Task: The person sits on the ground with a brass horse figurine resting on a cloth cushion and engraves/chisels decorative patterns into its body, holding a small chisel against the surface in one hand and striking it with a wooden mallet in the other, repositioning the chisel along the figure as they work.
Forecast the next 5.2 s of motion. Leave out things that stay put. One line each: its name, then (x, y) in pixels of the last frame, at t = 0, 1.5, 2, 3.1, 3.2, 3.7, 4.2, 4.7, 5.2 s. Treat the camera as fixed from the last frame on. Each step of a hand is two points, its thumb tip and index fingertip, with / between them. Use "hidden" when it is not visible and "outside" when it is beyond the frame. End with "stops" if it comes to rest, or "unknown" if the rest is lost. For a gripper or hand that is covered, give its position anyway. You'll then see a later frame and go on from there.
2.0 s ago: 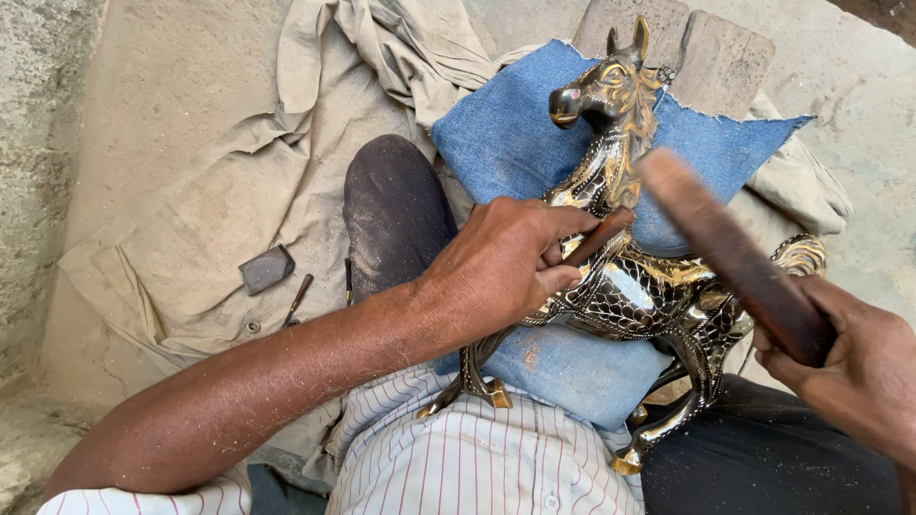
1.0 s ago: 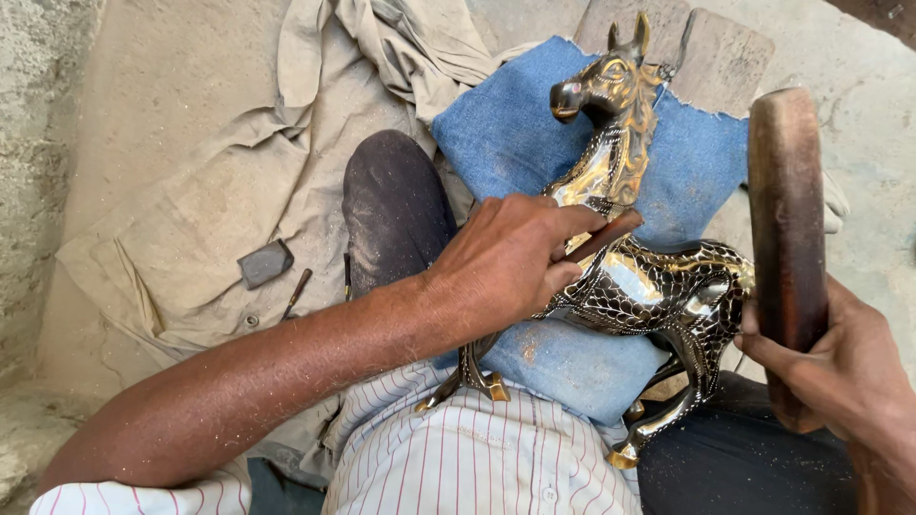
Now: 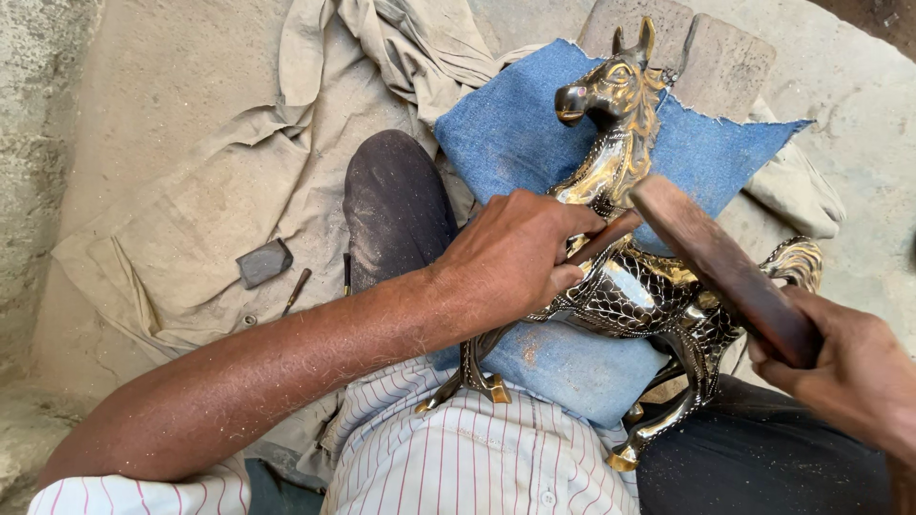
dark wooden mallet stick: (733, 279) (778, 250) (746, 265) (775, 257) (780, 251) (817, 231) (782, 250) (832, 198) (745, 249)
small brown chisel: (604, 239) (604, 238) (602, 238) (600, 235) (599, 236) (597, 233) (593, 232) (588, 230) (587, 229)
left hand: (582, 279)/(599, 236) (582, 279)/(606, 229) (580, 278)/(602, 231) (577, 275)/(600, 219) (575, 277)/(601, 223) (574, 273)/(596, 221) (570, 271)/(591, 219) (565, 269)/(585, 219) (562, 260)/(585, 213)
right hand: (750, 346)/(769, 316) (754, 341)/(768, 311) (761, 347)/(774, 314) (767, 338)/(779, 311) (768, 342)/(768, 313) (761, 335)/(777, 300) (765, 331)/(775, 305) (779, 306)/(796, 253) (790, 316)/(801, 275)

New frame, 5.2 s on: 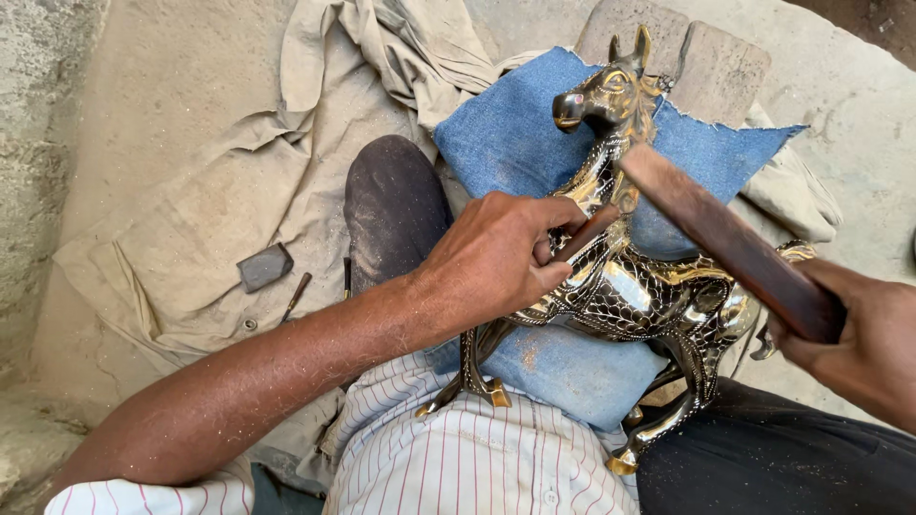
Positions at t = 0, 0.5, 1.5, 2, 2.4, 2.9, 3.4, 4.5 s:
dark wooden mallet stick: (741, 253) (830, 333) (829, 128) (727, 195) (727, 206) (800, 105) (848, 129) (838, 127)
small brown chisel: (585, 235) (546, 222) (544, 223) (546, 221) (544, 224) (538, 222) (536, 220) (554, 227)
left hand: (561, 266)/(583, 219) (549, 269)/(540, 231) (549, 271)/(536, 235) (548, 272)/(531, 241) (547, 272)/(528, 244) (545, 271)/(524, 246) (541, 270)/(524, 244) (557, 271)/(551, 227)
right hand: (786, 320)/(796, 279) (797, 305)/(832, 281) (778, 240)/(772, 203) (786, 263)/(777, 190) (796, 260)/(788, 189) (774, 217)/(785, 184) (769, 225)/(767, 183) (789, 259)/(803, 202)

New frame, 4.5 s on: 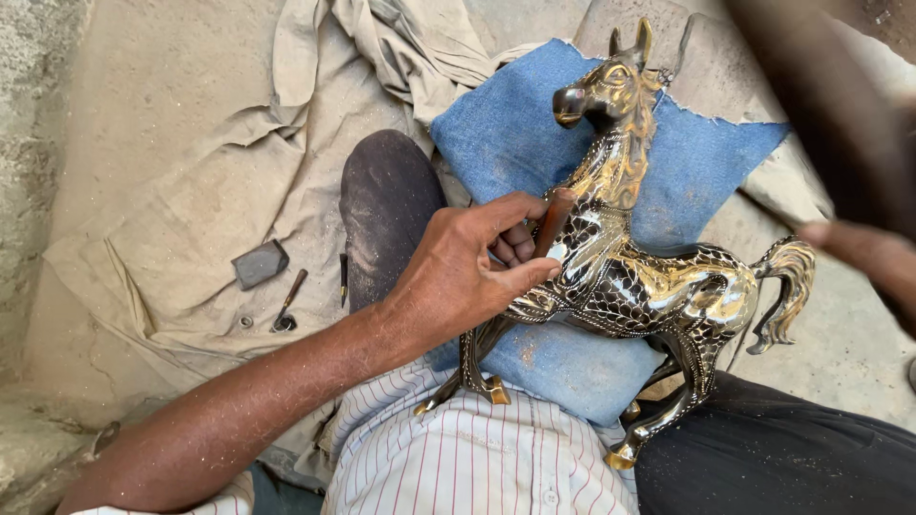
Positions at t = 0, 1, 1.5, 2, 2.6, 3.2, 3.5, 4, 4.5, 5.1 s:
dark wooden mallet stick: (837, 122) (850, 309) (866, 333) (858, 322) (856, 416) outside outside (867, 266) (896, 277) (849, 271)
small brown chisel: (552, 223) (591, 227) (638, 252) (636, 243) (727, 242) (722, 241) (711, 228) (714, 240) stops
left hand: (555, 268)/(549, 224) (590, 278)/(599, 217) (629, 295)/(647, 241) (626, 286)/(639, 243) (702, 278)/(717, 247) (695, 278)/(713, 235) (692, 272)/(704, 228) (689, 278)/(714, 225) (688, 282)/(720, 231) (687, 282)/(718, 232)
right hand: (786, 254)/(801, 197) (778, 362)/(806, 309) (778, 373)/(812, 328) (770, 364)/(801, 323) (786, 457)/(812, 426) (814, 429)/(859, 404) (840, 377)/(875, 340) (833, 362)/(839, 321) (823, 366)/(834, 341) (820, 366)/(828, 329)

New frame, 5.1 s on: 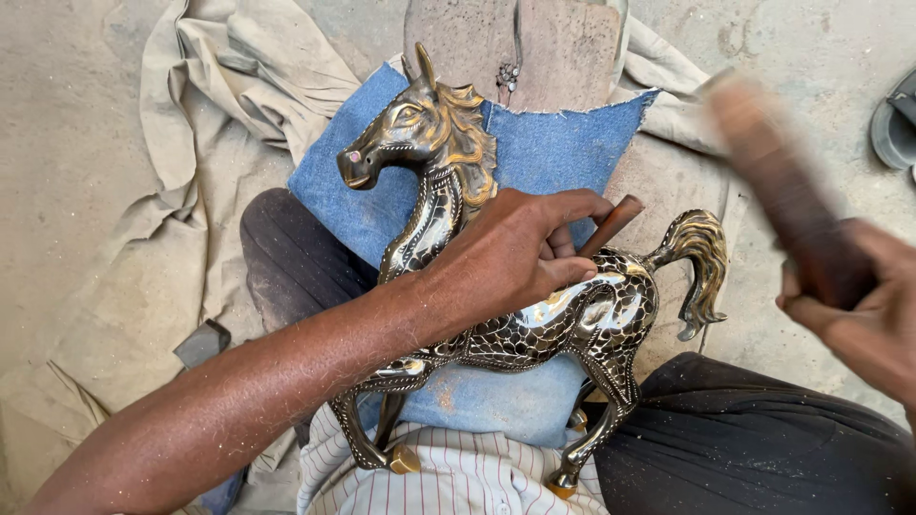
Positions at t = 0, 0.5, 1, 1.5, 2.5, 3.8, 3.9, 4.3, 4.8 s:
dark wooden mallet stick: (794, 200) (828, 173) (860, 162) (828, 161) (790, 165) (755, 228) (814, 191) (863, 176) (888, 220)
right hand: (786, 307)/(785, 267) (789, 294)/(793, 253) (788, 277)/(797, 235) (784, 275)/(790, 232) (799, 286)/(808, 249) (780, 296)/(796, 264) (782, 307)/(802, 270) (780, 288)/(799, 251) (784, 286)/(807, 240)

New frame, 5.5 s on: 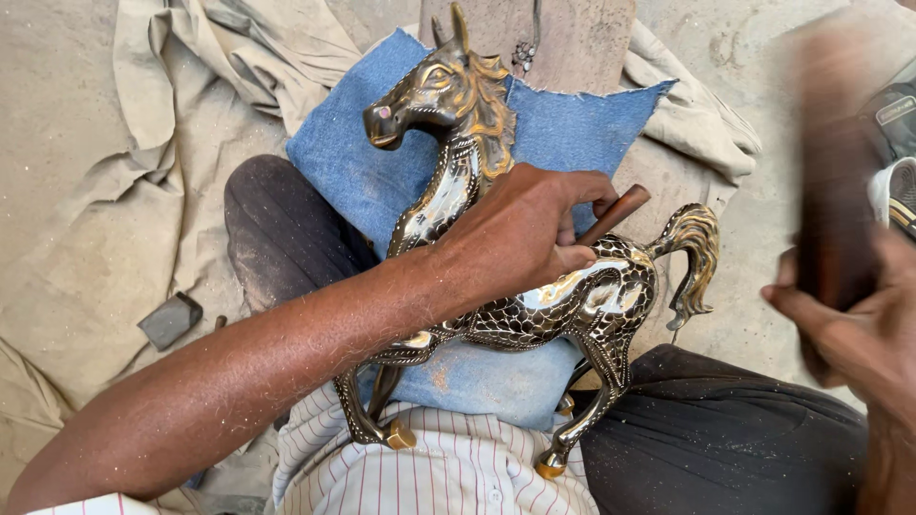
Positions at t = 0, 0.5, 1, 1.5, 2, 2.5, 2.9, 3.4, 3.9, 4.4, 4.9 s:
dark wooden mallet stick: (837, 207) (773, 223) (844, 224) (818, 217) (823, 236) (854, 264) (868, 287) (844, 240) (880, 226) (805, 260) (858, 218)
small brown chisel: (613, 216) (613, 215) (565, 280) (520, 327) (601, 198) (607, 203) (619, 198) (631, 197) (649, 213) stops
left hand: (594, 259)/(610, 211) (593, 260)/(612, 201) (557, 334)/(583, 272) (533, 368)/(545, 317) (593, 251)/(608, 194) (604, 254)/(604, 205) (614, 248)/(625, 185) (623, 250)/(640, 187) (630, 256)/(659, 192) stops
right hand: (765, 300)/(783, 266) (773, 328)/(799, 270) (800, 240)/(831, 189) (782, 226)/(814, 180) (776, 263)/(814, 208) (759, 307)/(816, 256) (779, 311)/(819, 287) (840, 334)/(854, 303) (854, 336)/(853, 320) (847, 334)/(848, 293) (855, 336)/(855, 297)

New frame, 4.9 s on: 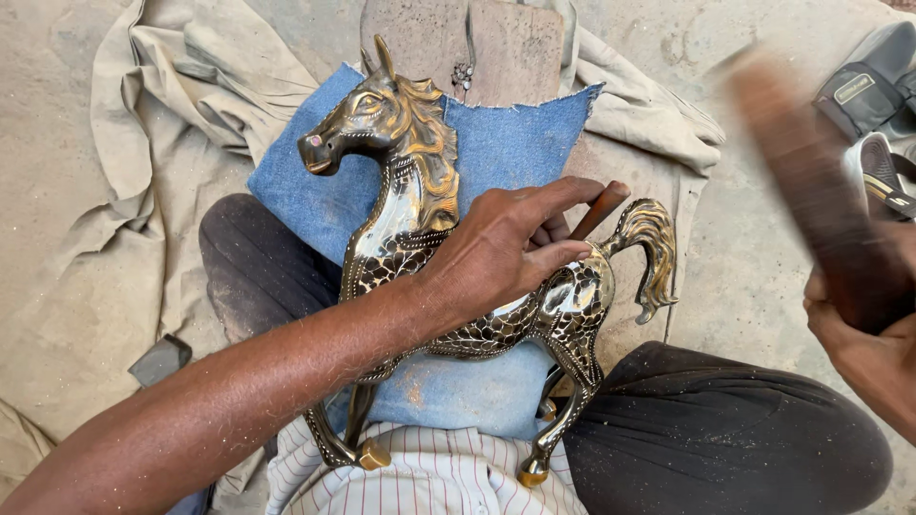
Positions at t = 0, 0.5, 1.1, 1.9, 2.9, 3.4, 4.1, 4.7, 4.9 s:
dark wooden mallet stick: (819, 200) (868, 175) (815, 200) (884, 191) (746, 211) (854, 168) (852, 189) (883, 162) (883, 176)
right hand: (834, 317)/(827, 278) (839, 304)/(828, 264) (825, 303)/(823, 273) (818, 311)/(814, 278) (783, 293)/(802, 262) (782, 294)/(797, 257) (810, 299)/(830, 274) (807, 287)/(825, 281) (794, 291)/(812, 259)

